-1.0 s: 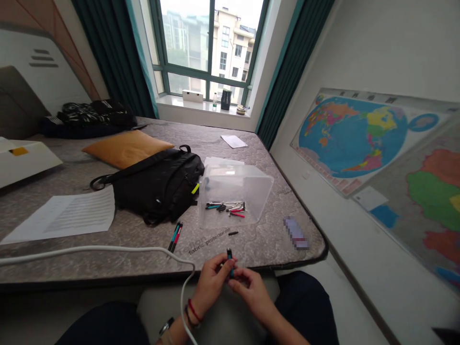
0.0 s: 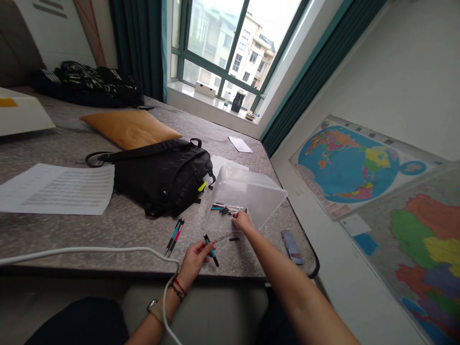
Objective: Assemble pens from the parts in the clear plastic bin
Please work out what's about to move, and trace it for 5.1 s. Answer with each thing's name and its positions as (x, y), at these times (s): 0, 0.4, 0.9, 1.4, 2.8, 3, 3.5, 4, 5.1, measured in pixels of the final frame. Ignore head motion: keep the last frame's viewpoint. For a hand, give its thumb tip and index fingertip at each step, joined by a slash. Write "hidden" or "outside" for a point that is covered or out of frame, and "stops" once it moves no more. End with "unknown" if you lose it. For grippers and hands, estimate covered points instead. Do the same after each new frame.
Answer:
blue pen with black grip: (211, 251) (206, 246) (203, 242) (206, 243) (215, 249) stops
small silver pen tip: hidden (234, 216) (247, 241) (244, 241) (232, 249) (232, 251) (233, 252) (232, 252) (232, 258)
left hand: (213, 243)/(214, 243) (210, 240)/(213, 243) (202, 239)/(199, 233) (206, 244)/(199, 242) (215, 249)/(207, 247) (215, 249)/(208, 247) (214, 250)/(209, 248) (215, 249)/(209, 248) (215, 250)/(213, 247)
right hand: (233, 220)/(233, 221) (235, 220)/(234, 219) (248, 242)/(248, 243) (245, 242)/(245, 242) (232, 252)/(232, 248) (233, 252)/(232, 250) (233, 250)/(231, 256) (231, 255)/(230, 252) (232, 254)/(231, 267)

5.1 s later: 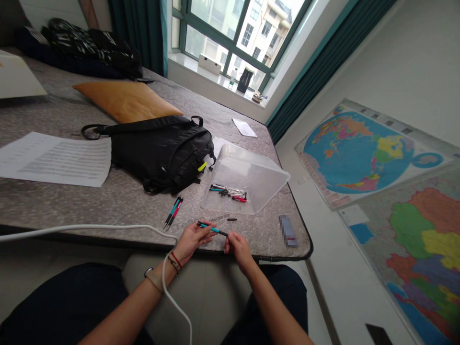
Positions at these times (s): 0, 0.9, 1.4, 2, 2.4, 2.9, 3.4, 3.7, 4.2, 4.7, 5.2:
small silver pen tip: (228, 236) (227, 239) (227, 238) (228, 241) (222, 247) (219, 248) (219, 248) (219, 247) (218, 245) (217, 245) hidden
right hand: (229, 232)/(227, 244) (229, 234)/(226, 245) (229, 235)/(225, 245) (230, 236)/(228, 247) (229, 227)/(226, 236) (219, 199)/(218, 192) (225, 198)/(221, 191) (218, 191)/(216, 184) (217, 186)/(216, 187) (216, 188)/(214, 186) (212, 211)/(213, 212)

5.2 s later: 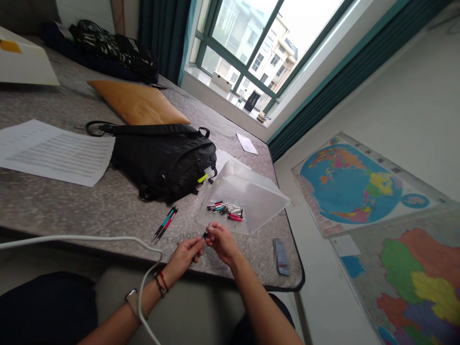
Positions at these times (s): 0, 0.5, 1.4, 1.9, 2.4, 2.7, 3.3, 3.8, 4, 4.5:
blue pen with black grip: (201, 241) (201, 245) (204, 250) (205, 251) (207, 252) (207, 251) (209, 257) (207, 259) (208, 260) (209, 262)
small black pen clicker cap: (208, 231) (208, 237) (211, 244) (212, 245) (212, 248) (212, 249) (214, 254) hidden hidden hidden
left hand: (206, 241)/(204, 250) (206, 244)/(205, 252) (209, 251)/(214, 246) (210, 250)/(211, 260) (210, 253)/(212, 259) (210, 253)/(213, 256) (212, 257)/(213, 265) (213, 260)/(218, 255) (213, 261)/(217, 257) (213, 264)/(218, 263)
right hand: (209, 230)/(209, 230) (207, 237)/(210, 236) (213, 242)/(213, 244) (214, 244)/(214, 246) (212, 243)/(213, 245) (215, 247)/(214, 249) (215, 253)/(217, 256) (216, 255)/(217, 257) (216, 254)/(221, 262) (217, 256)/(223, 268)

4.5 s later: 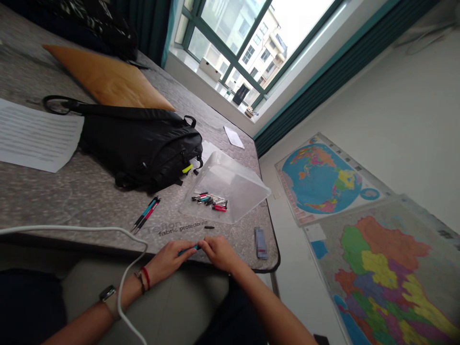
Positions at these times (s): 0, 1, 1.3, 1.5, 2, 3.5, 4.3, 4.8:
blue pen with black grip: (192, 249) (193, 250) (196, 249) (196, 250) (194, 253) (171, 215) (190, 215) (190, 215)
left hand: (196, 250)/(201, 249) (197, 251)/(199, 254) (196, 253)/(200, 251) (196, 252)/(200, 251) (197, 246)/(197, 261) (172, 218)/(169, 219) (174, 215)/(167, 215) (171, 217)/(163, 217)
right hand: (200, 243)/(206, 254) (201, 244)/(206, 255) (201, 243)/(204, 257) (202, 243)/(203, 256) (202, 246)/(202, 258) (224, 236)/(224, 229) (229, 237)/(228, 229) (229, 237)/(229, 229)

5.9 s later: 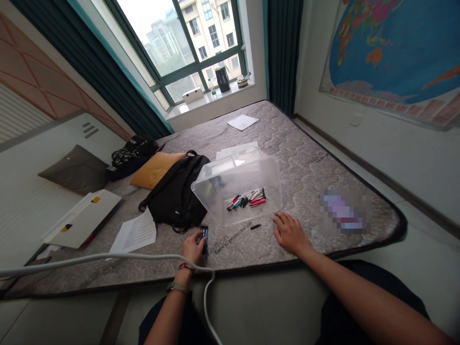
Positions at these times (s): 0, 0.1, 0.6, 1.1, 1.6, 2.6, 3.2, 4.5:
red pen barrel: hidden hidden hidden hidden hidden (258, 202) (258, 202) (250, 212)
left hand: (204, 237)/(203, 233) (202, 232)/(201, 228) (196, 228)/(200, 224) (203, 228)/(203, 225) (207, 236)/(203, 225) (254, 226)/(255, 225) (250, 210)/(250, 205) (246, 215)/(247, 216)

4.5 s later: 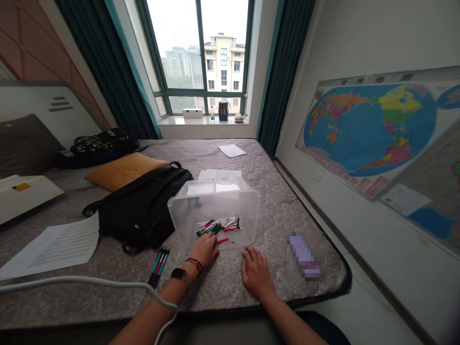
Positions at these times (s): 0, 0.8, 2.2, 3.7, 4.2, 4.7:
red pen barrel: (222, 241) (201, 271) (196, 276) (194, 269) (197, 271) (200, 273)
left hand: (217, 244)/(217, 245) (195, 276)/(198, 268) (194, 278)/(194, 273) (202, 273)/(204, 267) stops
right hand: (247, 264)/(242, 253) (246, 264)/(241, 254) (212, 264)/(214, 261) (199, 225)/(198, 226) (195, 223)/(195, 222) (193, 265)/(198, 265)

